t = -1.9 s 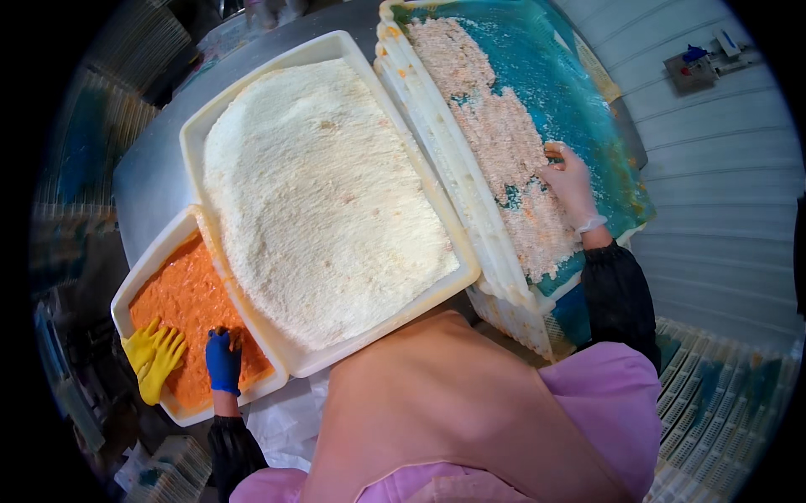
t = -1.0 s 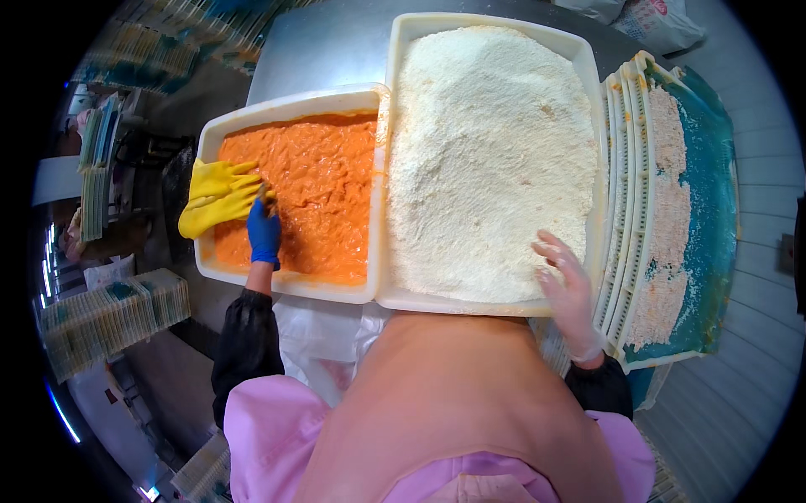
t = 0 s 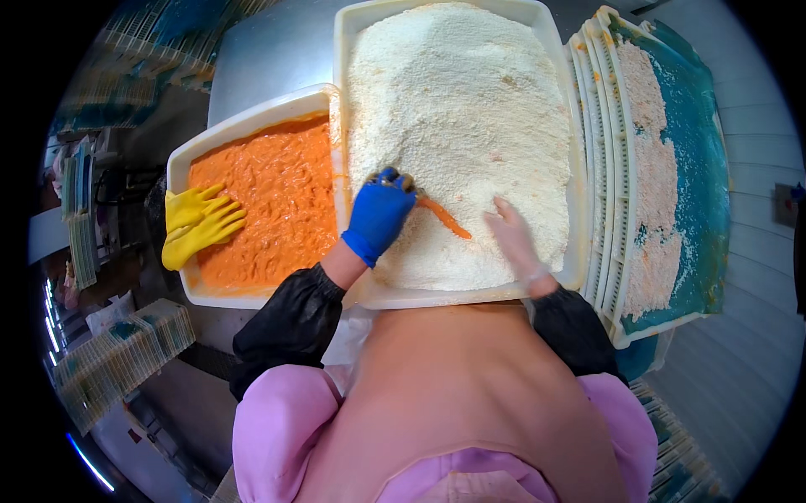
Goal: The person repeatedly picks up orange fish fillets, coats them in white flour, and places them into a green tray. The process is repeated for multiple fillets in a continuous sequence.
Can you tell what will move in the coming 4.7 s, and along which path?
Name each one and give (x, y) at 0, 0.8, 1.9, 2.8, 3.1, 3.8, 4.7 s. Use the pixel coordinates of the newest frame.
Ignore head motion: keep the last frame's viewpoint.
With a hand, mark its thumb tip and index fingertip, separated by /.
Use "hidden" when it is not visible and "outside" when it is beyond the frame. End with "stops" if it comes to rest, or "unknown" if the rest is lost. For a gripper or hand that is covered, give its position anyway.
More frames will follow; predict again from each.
orange fish fillet strip: (442, 215) (695, 156) hidden hidden hidden hidden hidden
orange fish fillet strip: hidden hidden (450, 223) (669, 243) (678, 256) hidden hidden
left hand: (405, 201)/(407, 196) (278, 229)/(278, 226) (411, 211)/(415, 206) (300, 205)/(304, 192) (298, 200)/(301, 194) (279, 205)/(281, 196) (305, 218)/(307, 206)
right hand: (479, 218)/(485, 201) (689, 163)/(681, 160) (518, 258)/(521, 229) (677, 241)/(663, 229) (682, 261)/(686, 251) (694, 266)/(691, 245) (440, 233)/(451, 212)

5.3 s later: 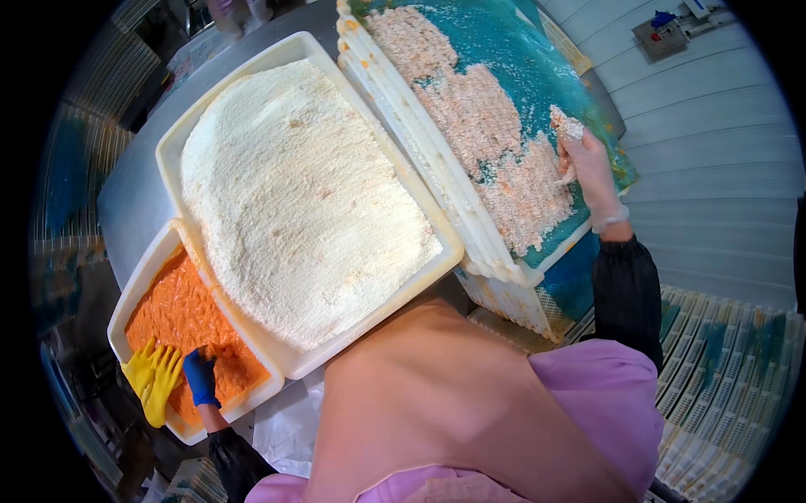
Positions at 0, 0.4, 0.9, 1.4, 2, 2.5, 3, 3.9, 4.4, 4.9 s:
orange fish fillet strip: (568, 131) (560, 161) (560, 161) hidden hidden hidden hidden hidden hidden hidden
orange fish fillet strip: hidden hidden hidden (311, 271) (352, 240) (570, 151) (558, 156) hidden hidden hidden
orange fish fillet strip: hidden hidden hidden hidden hidden hidden hidden hidden (206, 353) (285, 273)
left hand: (209, 357)/(206, 349) (201, 364)/(191, 351) (187, 365)/(184, 357) (277, 287)/(279, 280) (228, 377)/(226, 373) (206, 358)/(203, 350) (199, 361)/(197, 354) (237, 352)/(229, 343) (206, 353)/(205, 349) (288, 286)/(292, 281)
right hand: (563, 138)/(552, 132) (574, 166)/(571, 149) (578, 188)/(572, 154) (392, 271)/(376, 243) (347, 249)/(344, 245) (578, 148)/(575, 143) (560, 151)/(554, 134) (373, 257)/(363, 244) (373, 266)/(360, 253) (376, 275)/(364, 263)

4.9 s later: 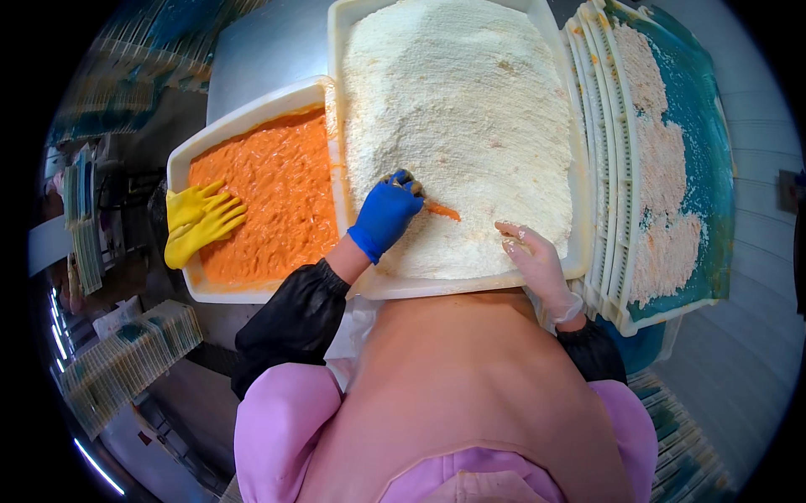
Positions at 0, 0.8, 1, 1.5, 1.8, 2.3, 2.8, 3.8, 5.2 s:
short orange fish fillet strip: (440, 210) (414, 212) (461, 207) (718, 234) (695, 240) (693, 226) hidden hidden hidden
orange fish fillet strip: hidden hidden hidden hidden hidden hidden hidden (405, 208) (696, 244)
left hand: (414, 206)/(419, 204) (293, 241)/(293, 233) (285, 241)/(286, 231) (269, 234)/(264, 214) (263, 238)/(262, 226) (263, 219)/(265, 214) (259, 232)/(258, 223) (310, 216)/(317, 202) (238, 244)/(238, 235)
right hand: (508, 246)/(502, 228) (417, 224)/(413, 206) (454, 220)/(444, 210) (716, 236)/(716, 224) (704, 247)/(705, 236) (694, 224)/(702, 218) (719, 237)/(709, 212) (416, 225)/(427, 202) (713, 253)/(711, 234)

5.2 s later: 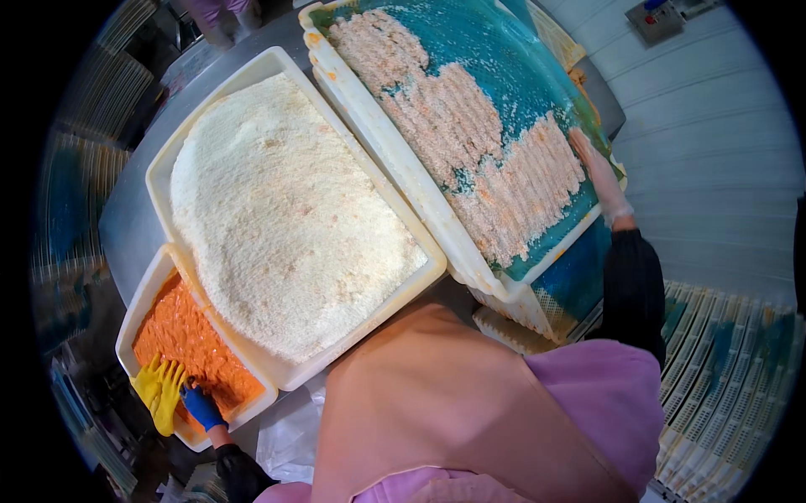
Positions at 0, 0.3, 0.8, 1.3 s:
right hand: (585, 145)/(574, 129) (573, 164)/(565, 144) (447, 255)/(415, 215) (316, 329)/(297, 318)

